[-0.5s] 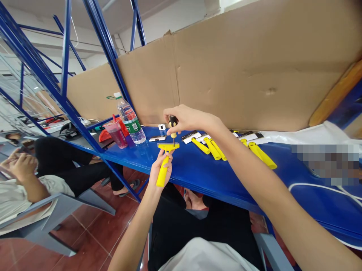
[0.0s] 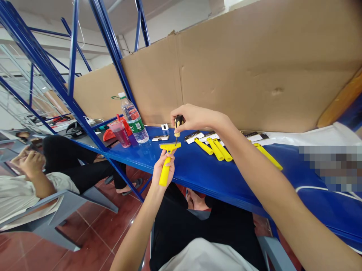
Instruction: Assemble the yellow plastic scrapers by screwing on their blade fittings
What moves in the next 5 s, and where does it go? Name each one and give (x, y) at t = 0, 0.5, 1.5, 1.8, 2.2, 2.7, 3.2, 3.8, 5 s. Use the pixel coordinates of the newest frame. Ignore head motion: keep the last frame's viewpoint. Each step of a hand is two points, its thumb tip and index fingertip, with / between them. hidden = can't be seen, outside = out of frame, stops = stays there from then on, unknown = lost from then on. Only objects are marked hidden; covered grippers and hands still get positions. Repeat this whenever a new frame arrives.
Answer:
yellow plastic scraper: (167, 161) (159, 158) (160, 158) (163, 160) (171, 163) stops
black and yellow screwdriver: (178, 126) (183, 122) (182, 131) (185, 121) (182, 123) (181, 128) stops
left hand: (168, 154)/(166, 145) (159, 152)/(156, 145) (161, 152)/(157, 143) (164, 152)/(161, 145) (173, 155)/(172, 147) stops
right hand: (177, 133)/(177, 128) (185, 125)/(184, 124) (185, 134)/(181, 132) (187, 125)/(185, 123) (183, 126)/(182, 123) (182, 131)/(181, 130) stops

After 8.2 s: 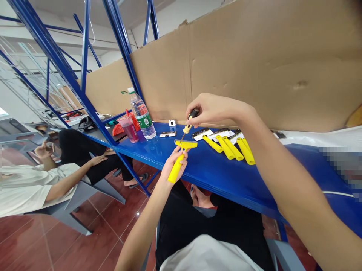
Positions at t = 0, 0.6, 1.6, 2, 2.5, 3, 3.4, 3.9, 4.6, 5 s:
right hand: (188, 126)/(189, 125) (188, 127)/(189, 125) (182, 126)/(189, 126) (181, 125)/(190, 125) (186, 131)/(188, 126) (184, 133)/(185, 126) (183, 130)/(184, 123) (181, 134)/(182, 127) (189, 132)/(184, 130) (183, 128)/(185, 127)

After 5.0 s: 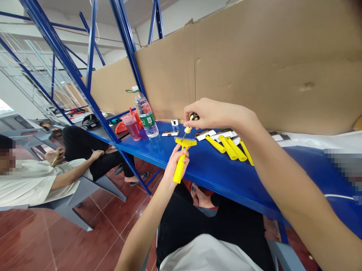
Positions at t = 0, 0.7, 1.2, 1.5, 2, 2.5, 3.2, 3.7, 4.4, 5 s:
black and yellow screwdriver: (190, 125) (190, 125) (191, 126) (192, 127) (189, 125) (185, 123) (183, 124) (182, 122) (185, 124) (187, 126)
right hand: (188, 127)/(189, 126) (184, 129)/(189, 126) (190, 132)/(193, 129) (185, 126)/(195, 129) (184, 125)/(192, 124) (184, 127)/(184, 120) (179, 130)/(184, 121) (181, 128)/(177, 120) (182, 128)/(182, 123) (179, 125)/(184, 122)

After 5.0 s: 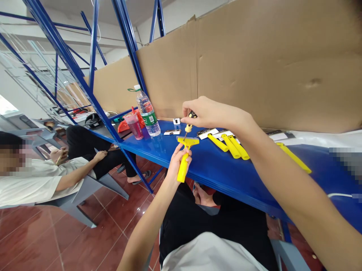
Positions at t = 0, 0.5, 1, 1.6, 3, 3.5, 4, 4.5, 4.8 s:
right hand: (182, 124)/(186, 121) (184, 120)/(185, 116) (187, 123)/(184, 115) (186, 127)/(192, 125) (190, 130)/(190, 124) (189, 126)/(193, 124) (187, 126)/(193, 123) (188, 130)/(193, 122) (186, 128)/(188, 122)

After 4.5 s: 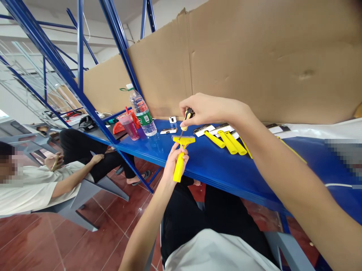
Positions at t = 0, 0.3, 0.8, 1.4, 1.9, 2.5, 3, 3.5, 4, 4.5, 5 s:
black and yellow screwdriver: (186, 122) (184, 119) (180, 120) (180, 120) (180, 120) (180, 120) (180, 119) (179, 120) (177, 122) (179, 120) (181, 121)
right hand: (182, 128)/(187, 120) (180, 126)/(182, 120) (178, 127)/(178, 120) (177, 127)/(177, 117) (179, 128)/(175, 117) (176, 124)/(175, 113) (177, 127)/(176, 113) (177, 129)/(175, 117) (174, 128)/(169, 117) (176, 128)/(175, 113) (181, 127)/(175, 115)

